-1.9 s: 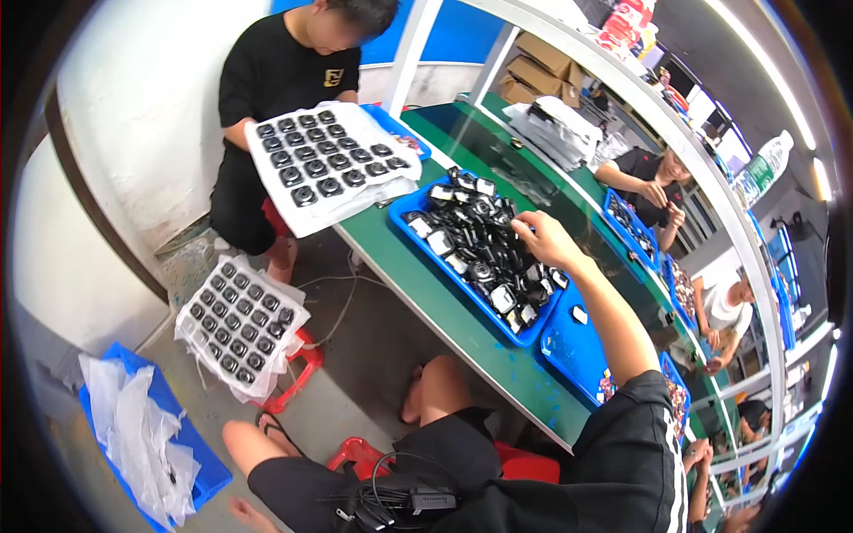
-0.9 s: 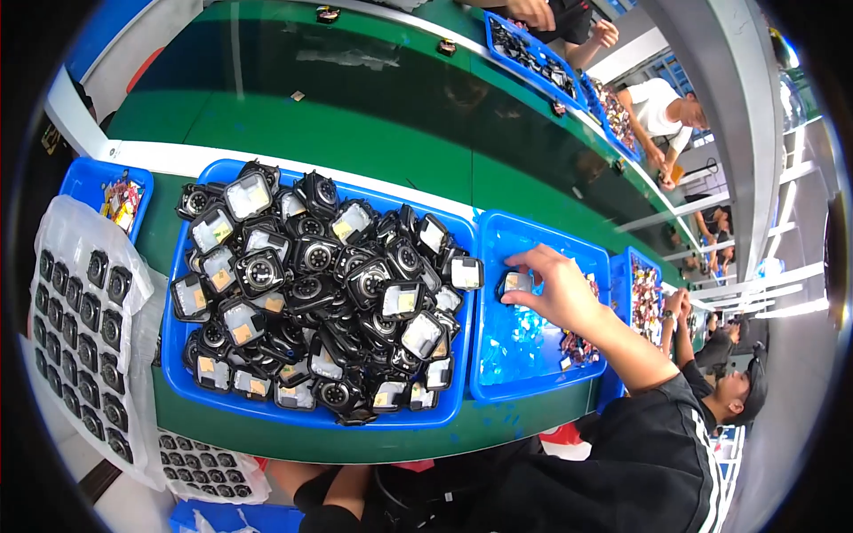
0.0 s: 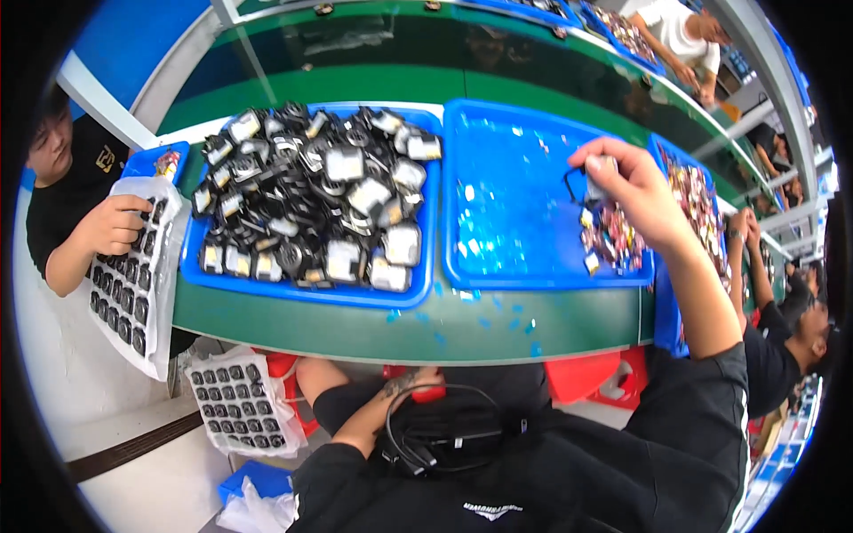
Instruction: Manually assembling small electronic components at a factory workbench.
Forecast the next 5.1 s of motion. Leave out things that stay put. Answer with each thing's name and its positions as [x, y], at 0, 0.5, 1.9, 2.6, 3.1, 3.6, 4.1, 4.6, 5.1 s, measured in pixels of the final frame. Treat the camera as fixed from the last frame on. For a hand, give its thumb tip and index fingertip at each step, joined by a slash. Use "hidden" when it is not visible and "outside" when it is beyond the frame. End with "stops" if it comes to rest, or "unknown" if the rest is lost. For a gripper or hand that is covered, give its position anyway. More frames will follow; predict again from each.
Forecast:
black smartwatch case: [597, 180] [698, 242] [533, 320] [498, 295] [502, 297] [544, 314] [548, 324] [528, 316] [504, 305]
thin black bezel frame: [577, 185] [690, 241] [513, 322] [485, 293] [492, 296] [488, 306] [507, 310] [494, 294] [499, 290]
red plastic stool: [418, 386] [448, 329] hidden [320, 461] stops
left hand: [441, 385]/[436, 382] [487, 335]/[477, 333] [370, 420]/[362, 412] [471, 280]/[483, 289] [467, 272]/[464, 278] [491, 298]/[496, 287] [526, 313]/[514, 307] [483, 285]/[488, 285] [485, 298]/[495, 284]
right hand: [587, 161]/[574, 167] [713, 227]/[696, 218] [544, 299]/[520, 281] [499, 280]/[489, 274] [506, 300]/[504, 282] [557, 296]/[535, 289] [528, 320]/[530, 321] [530, 309]/[530, 265] [515, 309]/[520, 285]

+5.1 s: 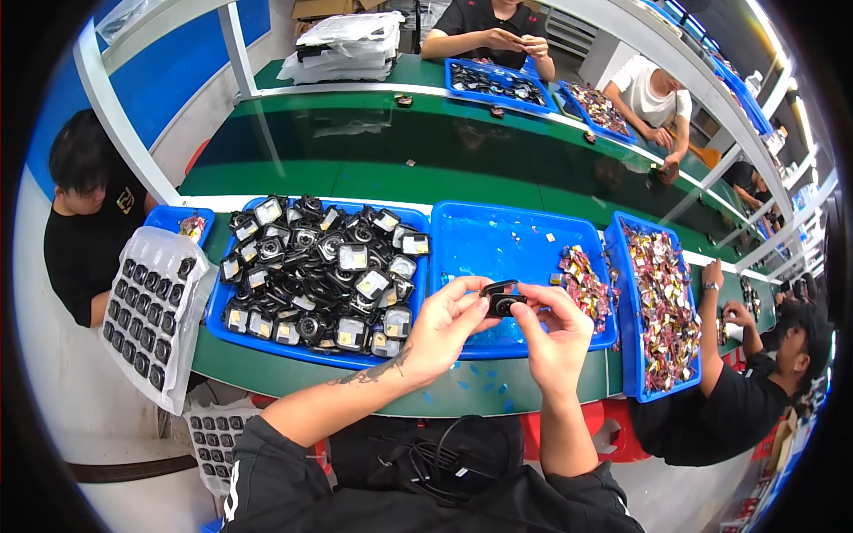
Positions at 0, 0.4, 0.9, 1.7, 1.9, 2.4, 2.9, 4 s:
black smartwatch case: [504, 305] [500, 303] [488, 311] [486, 323] [486, 324] [498, 358] [495, 335] [473, 284]
thin black bezel frame: [498, 290] [498, 295] [488, 307] hidden hidden hidden hidden hidden
left hand: [484, 299]/[494, 285] [482, 305]/[499, 281] [476, 318]/[487, 299] [471, 298]/[489, 309] [475, 303]/[491, 313] [499, 332]/[515, 352] [475, 323]/[487, 330] [506, 292]/[502, 279]
right hand: [514, 309]/[519, 286] [508, 307]/[518, 282] [493, 320]/[499, 298] [495, 340]/[494, 318] [493, 342]/[498, 325] [500, 376]/[505, 358] [505, 339]/[508, 320] [558, 293]/[554, 296]

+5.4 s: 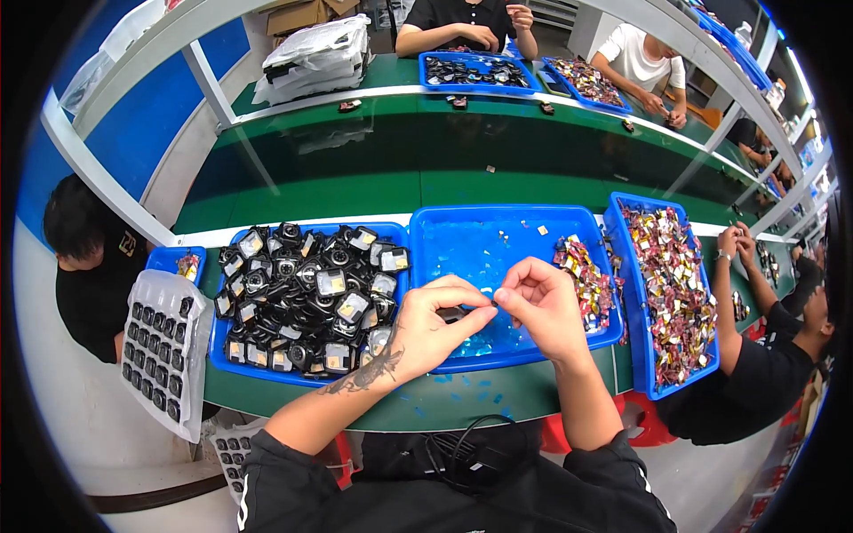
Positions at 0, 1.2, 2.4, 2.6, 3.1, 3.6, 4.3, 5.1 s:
black smartwatch case: [453, 313] [452, 289] [486, 303] [472, 288] [488, 293] [486, 297] [491, 313] [475, 290]
small wired electronic component: [489, 296] [482, 294] [494, 324] [499, 311] [485, 308] [481, 311] [483, 328] [487, 315]
left hand: [489, 317]/[489, 308] [449, 301]/[459, 266] [481, 320]/[478, 274] [457, 288]/[463, 269] [478, 317]/[481, 283] [474, 320]/[481, 290] [471, 333]/[480, 302] [459, 303]/[462, 270]
right hand: [495, 292]/[504, 289] [486, 309]/[477, 291] [493, 304]/[495, 293] [503, 304]/[500, 288] [491, 309]/[493, 301] [488, 312]/[490, 303] [482, 322]/[517, 310] [498, 323]/[500, 309]

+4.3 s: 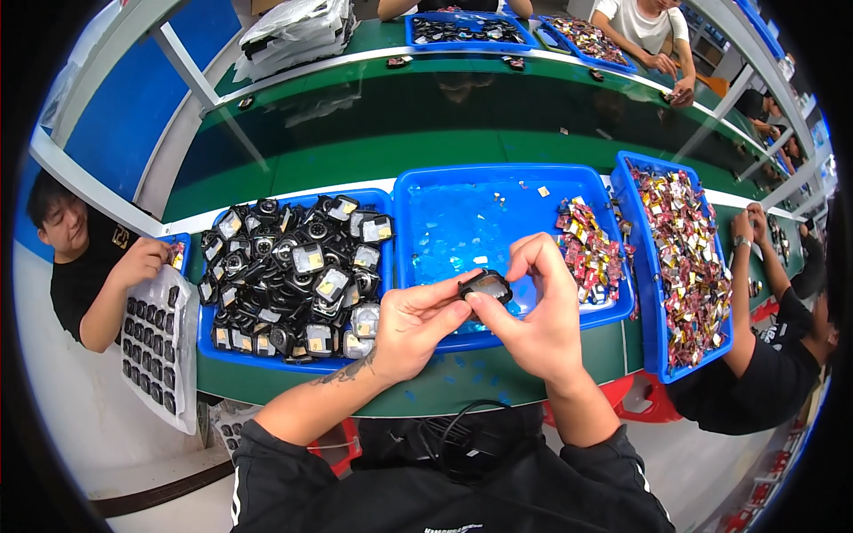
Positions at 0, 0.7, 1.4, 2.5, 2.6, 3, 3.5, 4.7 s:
black smartwatch case: [486, 286] [462, 267] [456, 294] [474, 292] [473, 291] [430, 286] [457, 137] [536, 131]
small wired electronic component: [477, 304] [481, 289] [494, 305] [505, 307] [504, 306] [489, 295] [482, 142] hidden
left hand: [464, 310]/[475, 274] [449, 277]/[452, 238] [467, 303]/[481, 292] [481, 315]/[493, 279] [483, 315]/[494, 280] [475, 297]/[469, 242] unknown
right hand: [476, 298]/[515, 284] [494, 298]/[497, 282] [515, 308]/[524, 281] [507, 307]/[528, 274] [507, 304]/[528, 274] [490, 288]/[502, 250] [478, 139]/[490, 123] [680, 325]/[669, 244]

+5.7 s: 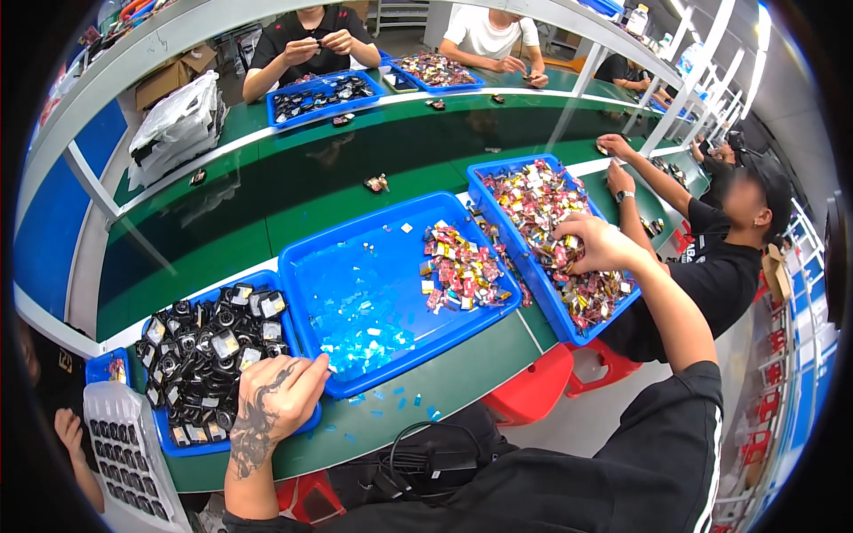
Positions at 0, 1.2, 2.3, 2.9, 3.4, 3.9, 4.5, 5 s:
handful of wired components: [573, 256] [464, 238] [447, 254] [447, 254] [447, 254] hidden hidden hidden
handful of wired components: hidden hidden [579, 257] [584, 260] [591, 247] [494, 214] [428, 261] [435, 249]
left hand: [318, 378]/[322, 362] [356, 397]/[363, 379] [356, 403]/[357, 390] [357, 404]/[357, 388] [353, 402]/[358, 388] [355, 403]/[360, 387] [282, 348]/[275, 333] [236, 324]/[228, 322]
right hand: [575, 271]/[560, 238] [489, 249]/[469, 212] [578, 281]/[565, 236] [578, 279]/[572, 247] [585, 250]/[582, 237] [497, 214]/[489, 199] [435, 287]/[415, 239] [420, 315]/[416, 303]

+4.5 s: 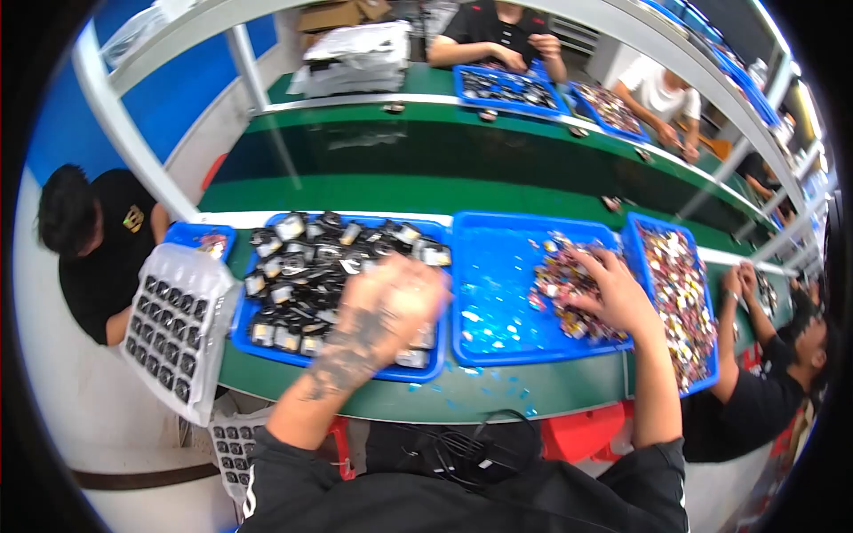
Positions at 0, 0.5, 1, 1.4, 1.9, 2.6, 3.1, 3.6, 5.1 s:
black smartwatch case: hidden [380, 256] [485, 292] [486, 295] [493, 307] [485, 304] [487, 301] [498, 320] [513, 309]
small wired electronic component: hidden [553, 310] [533, 293] [513, 322] [518, 330] [513, 331] [515, 333] [526, 342] [504, 325]
left hand: [431, 297]/[432, 281] [396, 257]/[389, 252] [493, 295]/[496, 276] [512, 327]/[506, 312] [514, 333]/[508, 325] [508, 325]/[505, 319] [507, 329]/[506, 319] [516, 343]/[516, 339] [501, 326]/[511, 298]
right hand: [574, 302]/[575, 253] [559, 319]/[560, 308] [542, 305]/[543, 297] [519, 309]/[522, 303] [516, 317]/[519, 312] [533, 307]/[533, 299] [519, 317]/[517, 314] [529, 339]/[522, 323] [514, 324]/[518, 321]

